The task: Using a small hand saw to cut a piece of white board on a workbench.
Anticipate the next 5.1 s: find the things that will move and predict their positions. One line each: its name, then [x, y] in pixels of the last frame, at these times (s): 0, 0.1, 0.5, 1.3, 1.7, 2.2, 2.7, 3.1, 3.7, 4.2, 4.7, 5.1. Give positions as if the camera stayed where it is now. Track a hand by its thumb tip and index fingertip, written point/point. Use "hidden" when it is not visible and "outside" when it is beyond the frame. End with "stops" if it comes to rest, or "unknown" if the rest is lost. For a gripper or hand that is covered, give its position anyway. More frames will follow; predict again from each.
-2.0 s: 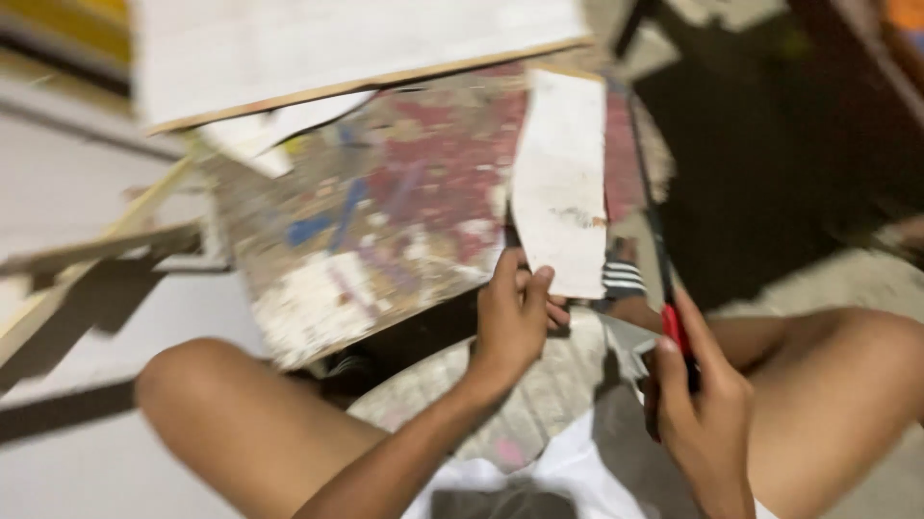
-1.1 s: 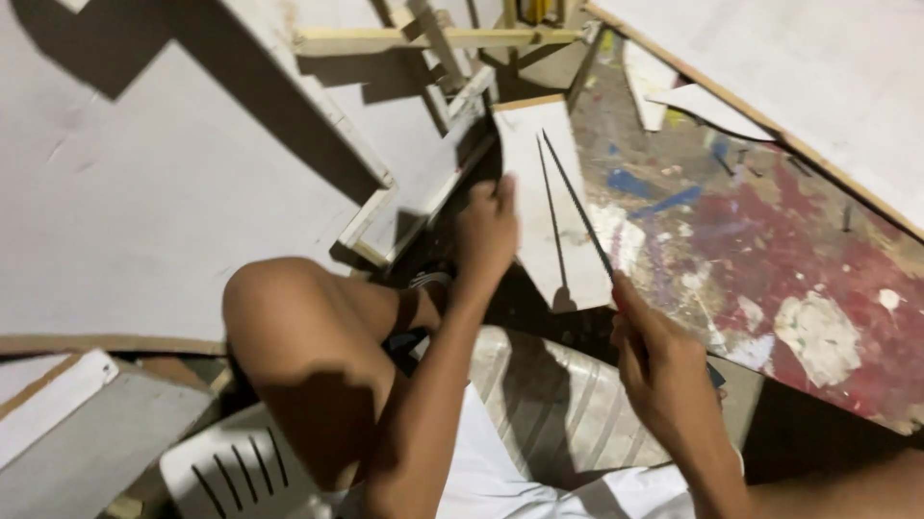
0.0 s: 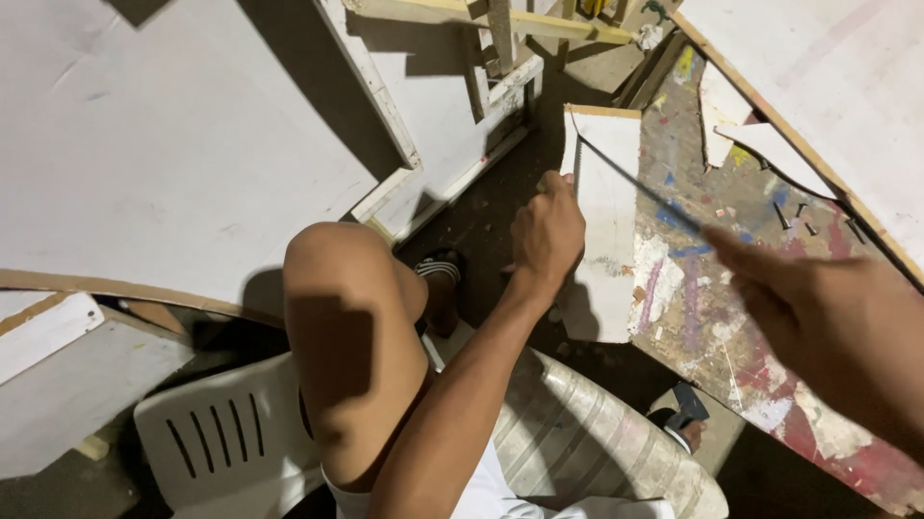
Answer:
curved white board piece with a tan strip on one end: [602, 223] [599, 226] [600, 224] [601, 226] [599, 223] [680, 290] [730, 340] [682, 329] [621, 280] [639, 349] [637, 340] [649, 346]
small hand saw with red and black handle: [702, 232] [703, 219] [697, 205] [629, 180] [633, 207] [750, 355] [886, 418] [865, 423] [775, 396] [689, 376] [709, 373] [744, 386]
left hand: [570, 184]/[564, 198] [568, 185]/[563, 198] [568, 188]/[567, 204] [553, 185]/[572, 214] [566, 186]/[558, 197] [679, 244]/[659, 247] [740, 293]/[709, 295] [696, 299]/[660, 302] [613, 228]/[578, 263] [627, 279]/[617, 292] [616, 258]/[609, 277] [619, 257]/[622, 260]
right hand: [733, 280]/[702, 228] [744, 263]/[710, 210] [743, 244]/[706, 188] [663, 221]/[631, 180] [638, 264]/[629, 209] [737, 414]/[748, 360] outside/[902, 447] outside [745, 485]/[826, 421] [664, 433]/[656, 408] [655, 439]/[667, 391] [681, 437]/[708, 398]

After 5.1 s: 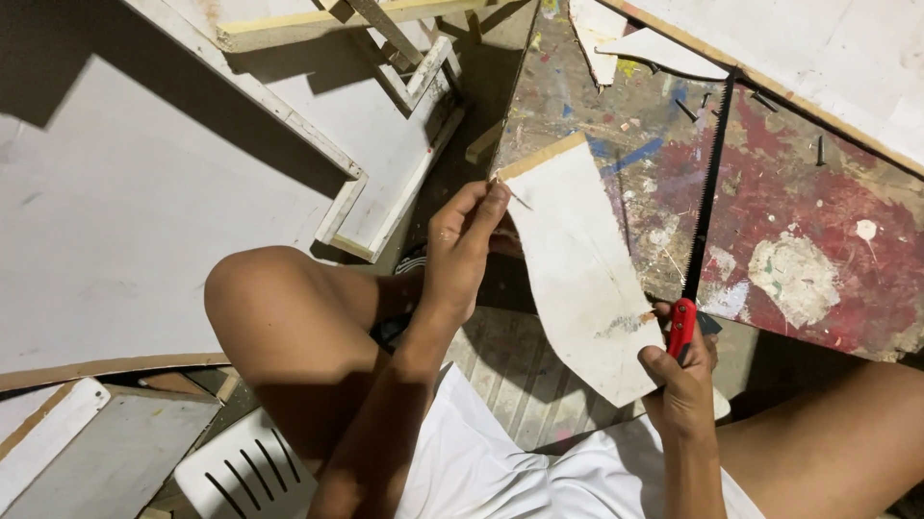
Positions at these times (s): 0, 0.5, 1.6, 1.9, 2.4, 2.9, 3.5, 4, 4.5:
curved white board piece with a tan strip on one end: [579, 268] [571, 261] [568, 272] [568, 275] [562, 271] [561, 268] [553, 257] [461, 226] [500, 219]
small hand saw with red and black handle: [693, 281] [667, 271] [680, 269] [681, 271] [671, 271] [658, 270] [630, 274] [591, 272] [619, 272]
left hand: [500, 191]/[513, 194] [491, 188]/[505, 195] [482, 199]/[488, 196] [485, 204]/[496, 195] [513, 231]/[511, 227] [510, 215]/[522, 212] [489, 212]/[500, 228] [399, 175]/[410, 173] [411, 166]/[413, 169]
right hand: [644, 347]/[667, 304] [639, 340]/[640, 300] [636, 343]/[645, 300] [637, 344]/[647, 303] [632, 341]/[637, 293] [634, 337]/[630, 294] [615, 335]/[611, 293] [595, 341]/[573, 305] [608, 334]/[595, 301]

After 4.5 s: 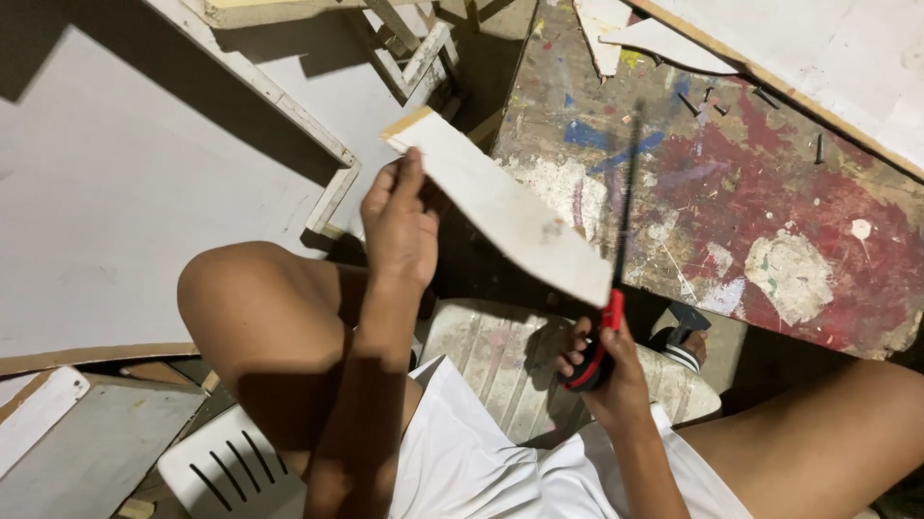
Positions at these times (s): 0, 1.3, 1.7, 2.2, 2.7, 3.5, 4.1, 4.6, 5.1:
curved white board piece with a tan strip on one end: [501, 211] [546, 239] [577, 283] [572, 331] [530, 272] [510, 250] [516, 235] [546, 199] [545, 194]
small hand saw with red and black handle: [619, 268] [704, 263] [776, 237] [707, 217] [633, 279] [535, 274] [542, 226] [527, 205] [519, 213]
left hand: [411, 153]/[413, 156] [421, 162]/[427, 168] [522, 244]/[497, 234] [570, 295]/[528, 304] [510, 261]/[495, 294] [489, 246]/[493, 273] [439, 145]/[427, 168] [449, 122]/[457, 143] [449, 122]/[458, 144]
right hand: [608, 330]/[594, 297] [632, 324]/[657, 315] [697, 293]/[720, 259] [685, 262]/[681, 242] [629, 340]/[649, 286] [543, 320]/[541, 263] [560, 273]/[540, 223] [542, 245]/[529, 199] [532, 253]/[525, 208]

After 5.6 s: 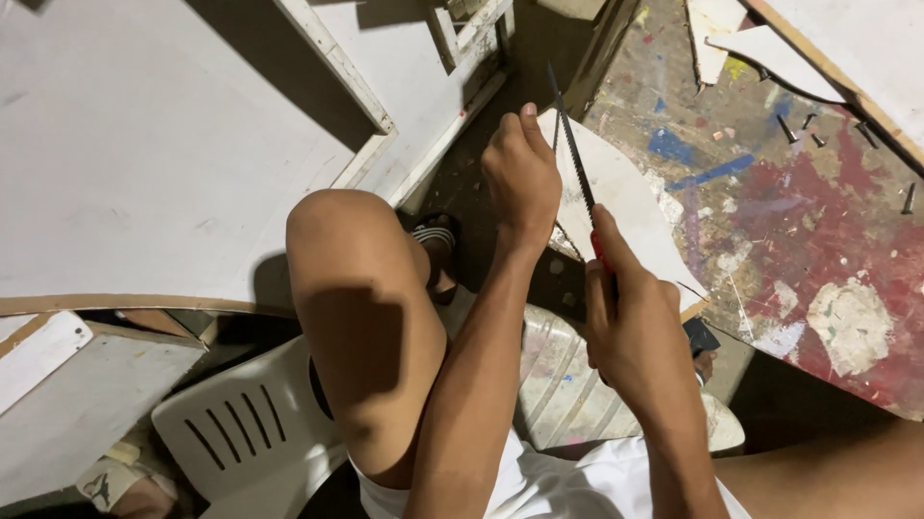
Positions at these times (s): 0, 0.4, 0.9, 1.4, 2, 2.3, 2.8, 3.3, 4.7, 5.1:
small hand saw with red and black handle: [593, 223] [623, 219] [588, 172] [605, 198] [590, 214] [579, 213] [587, 146] [591, 224] [574, 165] [607, 148]
right hand: [603, 270]/[592, 219] [627, 250]/[616, 190] [592, 203]/[584, 157] [614, 243]/[610, 191] [598, 264]/[590, 205] [587, 254]/[578, 198] [588, 178]/[578, 128] [600, 277]/[599, 212] [572, 205]/[583, 160] [602, 181]/[606, 133]

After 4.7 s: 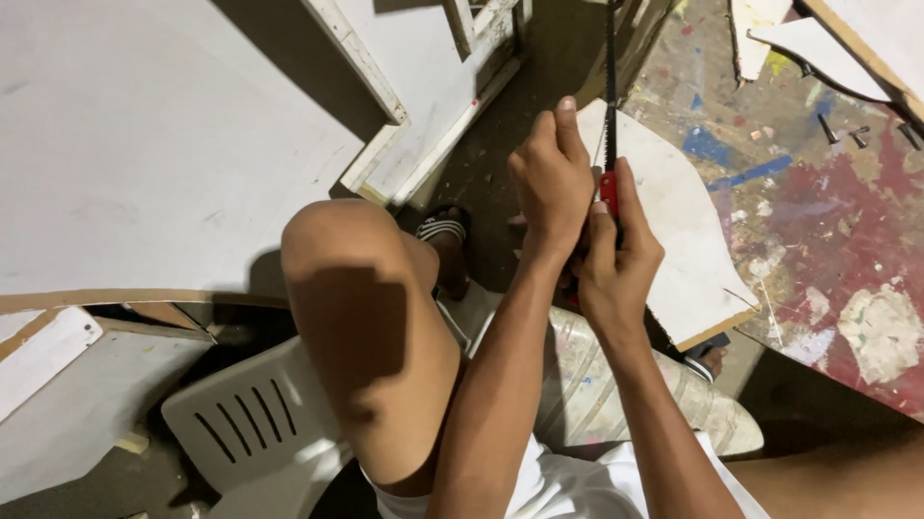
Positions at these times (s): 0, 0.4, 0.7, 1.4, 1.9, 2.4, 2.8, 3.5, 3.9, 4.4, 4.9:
curved white board piece with a tan strip on one end: [667, 223] [649, 217] [641, 213] [658, 226] [659, 226] [670, 218] [667, 217] [649, 209] [658, 221] [660, 222] [666, 221]
small hand saw with red and black handle: [609, 167] [648, 151] [717, 154] [655, 313] [680, 321] [638, 216] [635, 218] [711, 272] [681, 328] [674, 322] [657, 304]
left hand: [566, 106]/[569, 145] [564, 109]/[563, 133] [560, 114]/[562, 143] [567, 111]/[565, 132] [591, 88]/[569, 143] [583, 97]/[566, 145] [583, 92]/[573, 141] [579, 88]/[561, 143] [593, 90]/[564, 151] [585, 89]/[555, 147] [583, 99]/[583, 131]
right hand: [605, 209]/[619, 163] [641, 187]/[647, 136] [740, 209]/[707, 137] [662, 386]/[663, 310] [687, 388]/[681, 309] [647, 264]/[627, 241] [647, 255]/[641, 206] [716, 337]/[714, 261] [701, 396]/[698, 321] [689, 389]/[686, 313] [648, 365]/[663, 292]

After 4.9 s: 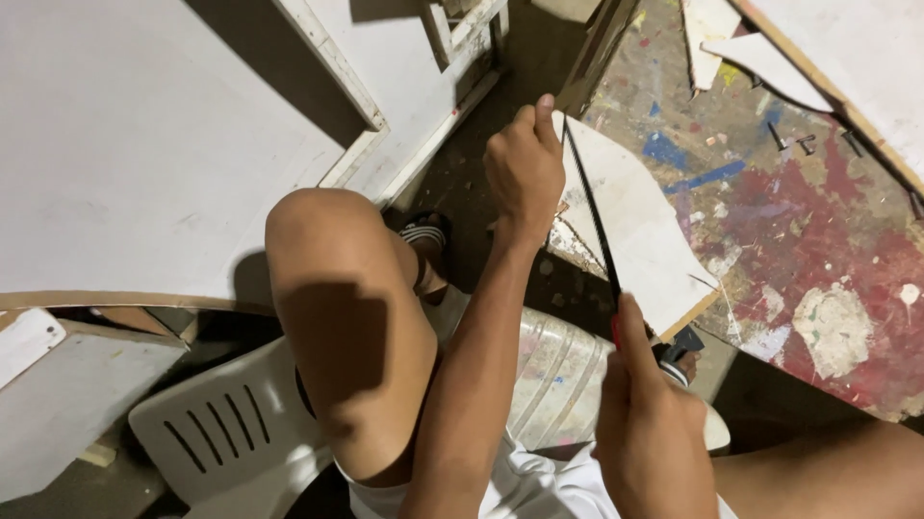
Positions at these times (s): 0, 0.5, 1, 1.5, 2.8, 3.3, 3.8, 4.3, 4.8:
curved white board piece with a tan strip on one end: [628, 223] [623, 223] [629, 203] [647, 222] [607, 184] [591, 183] [588, 175] [590, 187] [588, 189]
small hand saw with red and black handle: [616, 300] [575, 256] [581, 182] [585, 198] [653, 257] [609, 270] [602, 270] [598, 241] [609, 261]
left hand: [546, 107]/[549, 138] [551, 106]/[547, 146] [551, 109]/[546, 141] [542, 103]/[538, 146] [561, 62]/[537, 86] [519, 99]/[519, 117] [521, 101]/[517, 120] [510, 111]/[501, 114] [502, 56]/[504, 117]
right hand: [608, 359]/[622, 289] [587, 317]/[580, 250] [591, 214]/[578, 173] [589, 236]/[595, 186] [651, 310]/[663, 240] [618, 320]/[613, 249] [609, 315]/[600, 249] [611, 282]/[593, 306] [619, 303]/[604, 243]

